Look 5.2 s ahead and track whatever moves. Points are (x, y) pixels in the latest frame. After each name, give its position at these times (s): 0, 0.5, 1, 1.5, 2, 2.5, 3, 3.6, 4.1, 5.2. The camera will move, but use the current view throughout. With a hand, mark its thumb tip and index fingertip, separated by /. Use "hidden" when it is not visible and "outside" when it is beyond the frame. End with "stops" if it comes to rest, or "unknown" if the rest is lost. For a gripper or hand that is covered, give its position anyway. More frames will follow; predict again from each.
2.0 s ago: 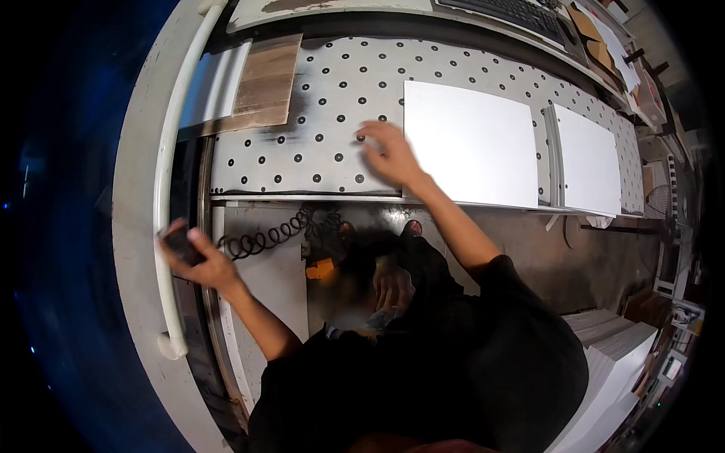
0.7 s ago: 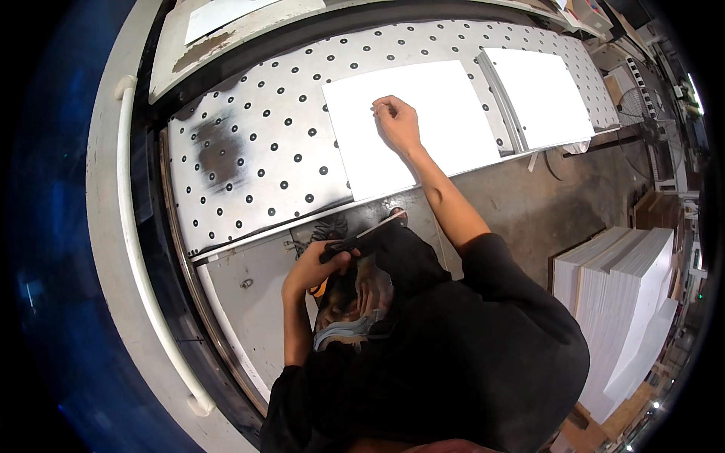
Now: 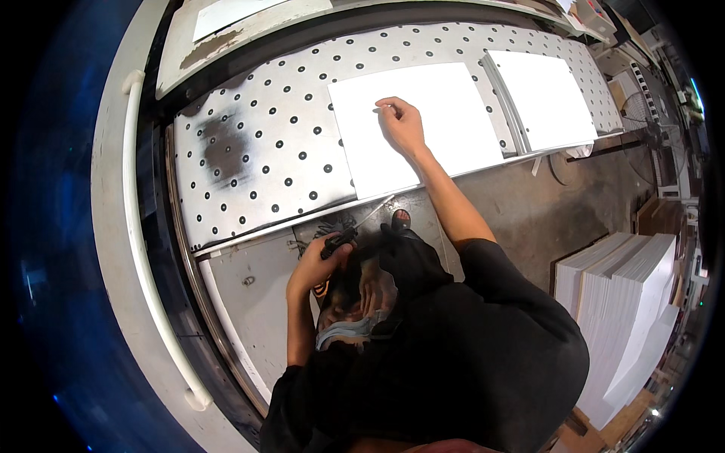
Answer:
black air blow gun: (340, 239) (342, 228) (288, 226) (330, 177) (315, 173) (167, 295) (165, 345) stops
white rectangular panel: (153, 162) (153, 162) (153, 162) (153, 162) (153, 162) (153, 162) (153, 162) (209, 149) (242, 158) (498, 134)
left hand: (351, 245)/(352, 247) (354, 232)/(347, 231) (305, 225)/(302, 204) (288, 202)/(255, 183) (263, 221)/(265, 211) (322, 261)/(318, 254) (303, 264)/(299, 255) (251, 228)/(245, 220) (209, 205)/(195, 200) (435, 147)/(420, 138)
right hand: (385, 110)/(378, 109) (366, 135)/(359, 143) (336, 234)/(301, 185) (326, 196)/(331, 209) (311, 193)/(322, 209) (188, 308)/(175, 293) (190, 307)/(160, 289) (270, 185)/(261, 168) (301, 213)/(303, 177) (552, 189)/(546, 179)

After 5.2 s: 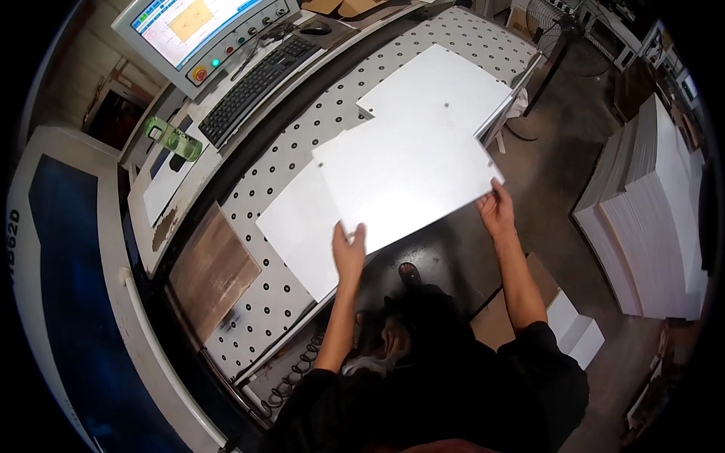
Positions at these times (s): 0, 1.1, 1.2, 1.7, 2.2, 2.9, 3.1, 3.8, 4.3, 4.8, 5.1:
brown wooden board: (212, 272) (212, 272) (209, 273) (200, 292) (194, 300) (171, 315) (171, 315) (171, 315) (171, 315) (171, 315) (167, 302)
white rectangular panel: (408, 172) (432, 97) stops
white rectangular panel: (300, 226) (300, 226) (300, 226) (300, 226) (310, 230) (284, 265) (259, 283) (190, 302) (191, 299) (187, 301) (184, 302)
left hand: (360, 222)/(349, 219) (261, 291)/(237, 296) (250, 287)/(227, 297) (231, 308)/(211, 317) (229, 312)/(212, 319) (268, 307)/(268, 302) (231, 316)/(222, 321) (203, 297)/(189, 302) (195, 304)/(182, 308) (203, 325)/(197, 338) (209, 320)/(200, 337)
right hand: (493, 180)/(484, 174) (451, 135)/(468, 115) (415, 158)/(420, 130) (393, 179)/(399, 156) (373, 176)/(386, 155) (340, 216)/(343, 190) (300, 257)/(294, 230) (289, 279)/(279, 266) (291, 276)/(278, 262) (281, 287)/(267, 269) (246, 299)/(224, 276)

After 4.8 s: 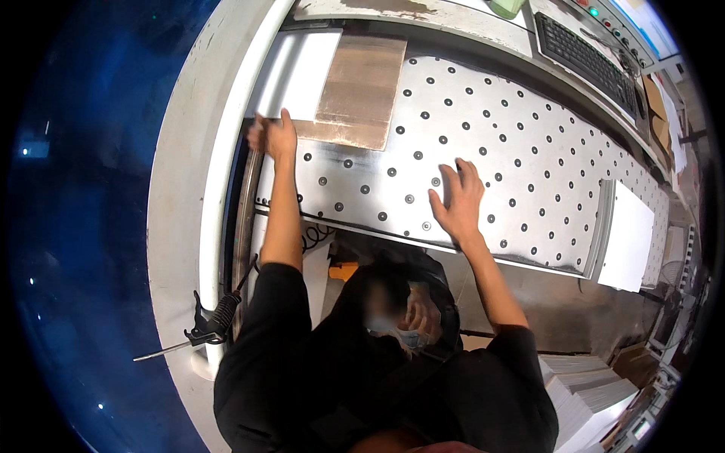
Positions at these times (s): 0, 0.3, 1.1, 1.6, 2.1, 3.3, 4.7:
white rectangular panel: (294, 75) (291, 72) (286, 74) (292, 80) (301, 78) (286, 104) hidden
left hand: (283, 112)/(258, 114) (298, 115)/(262, 116) (295, 119)/(258, 123) (299, 121)/(264, 125) (303, 114)/(268, 119) (446, 345)/(448, 343) (429, 401)/(441, 396)
right hand: (434, 192)/(446, 167) (382, 154)/(391, 112) (329, 147)/(326, 114) (310, 155)/(309, 118) (315, 151)/(314, 115) (313, 135)/(303, 120) (403, 373)/(397, 370)

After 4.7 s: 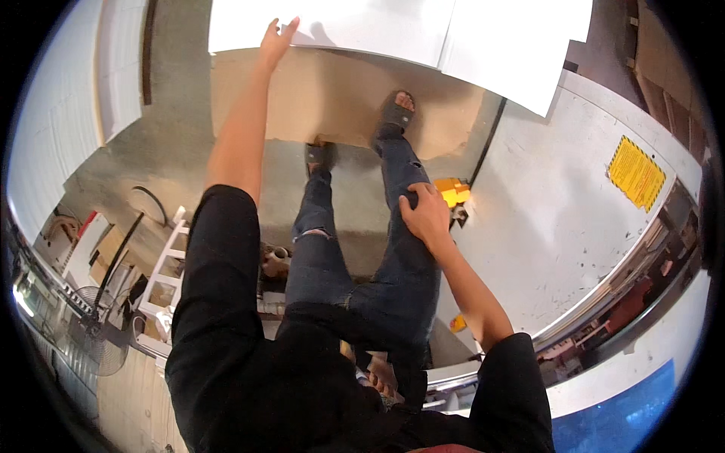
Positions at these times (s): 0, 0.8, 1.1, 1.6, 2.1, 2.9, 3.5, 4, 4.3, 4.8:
small stack of white panels: (368, 23) (366, 36) (368, 42) (335, 62) (318, 103) (361, 364) (343, 381) (339, 390) (340, 393) (340, 400)
left hand: (301, 21)/(274, 20) (298, 52)/(283, 56) (292, 32)/(284, 37) (272, 96)/(266, 102) (240, 140)/(250, 138) (394, 321)/(389, 286) (397, 382)/(404, 358) (386, 383)/(400, 360) (385, 386)/(399, 363) (383, 386)/(389, 377)
right hand: (404, 199)/(413, 189) (396, 209)/(401, 203) (396, 215)/(401, 209) (400, 82)/(428, 67) (361, 101)/(367, 111) (323, 396)/(317, 370) (305, 390)/(299, 366) (271, 383)/(283, 368) (320, 390)/(326, 370) (322, 391)/(324, 369)

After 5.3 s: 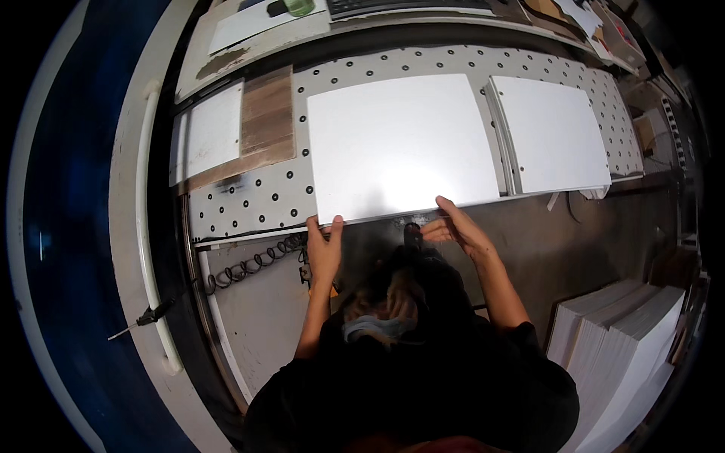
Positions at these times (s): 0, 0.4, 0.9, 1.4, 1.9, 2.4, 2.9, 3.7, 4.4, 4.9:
black air blow gun: (153, 314) (153, 314) (166, 272) (331, 246) (374, 216) (249, 243) (349, 167) (293, 205) (262, 207) (205, 253)
white rectangular panel: (207, 134) (207, 134) (207, 134) (207, 134) (207, 134) (207, 134) (207, 134) (215, 150) (234, 180) (234, 180)
left hand: (339, 218)/(325, 217) (178, 293)/(163, 328) (175, 265)/(162, 255) (348, 256)/(344, 252) (392, 224)/(384, 227) (263, 239)/(274, 246) (314, 203)/(284, 155) (251, 156)/(238, 144) (279, 213)/(270, 191) (193, 242)/(201, 241)
right hand: (440, 196)/(433, 212) (412, 254)/(410, 244) (416, 150)/(416, 151) (443, 135)/(437, 138) (499, 142)/(476, 128) (427, 144)/(422, 144) (344, 175)/(350, 157) (296, 220)/(304, 213) (274, 221)/(273, 196) (294, 199)/(290, 186)

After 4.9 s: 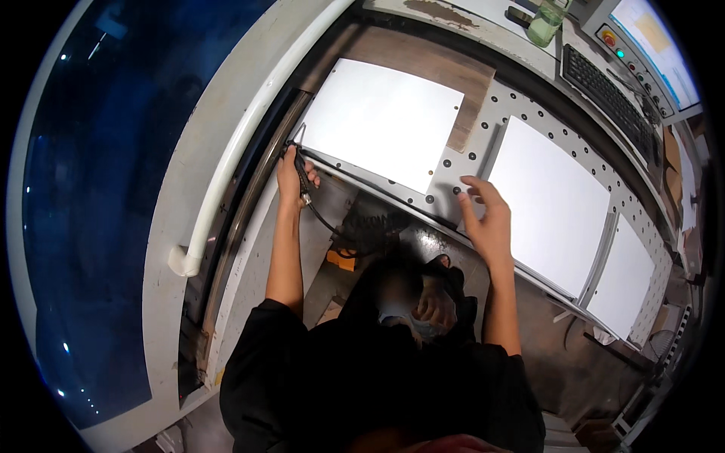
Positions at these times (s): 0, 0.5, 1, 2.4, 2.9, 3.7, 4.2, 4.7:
black air blow gun: (300, 168) (366, 152) (228, 168) (209, 221) stops
brown wooden board: (425, 63) (425, 63) (425, 63) (425, 63) (425, 63) (425, 63) (406, 82) (381, 70)
white rectangular panel: (379, 123) (379, 123) (379, 123) (411, 129) (575, 256) (623, 277) (625, 284) (627, 278)
left hand: (292, 146)/(300, 151) (375, 145)/(383, 151) (250, 159)/(228, 145) (328, 125)/(321, 133) (507, 250)/(512, 212) (414, 154)/(405, 131) (383, 118)/(356, 95) (353, 103)/(331, 84)
right hand: (463, 197)/(465, 182) (510, 194)/(503, 192) (513, 189)/(504, 189) (450, 215)/(460, 199) (530, 271)/(554, 266) (590, 262)/(605, 253) (597, 274)/(609, 266) (574, 254)/(585, 250)

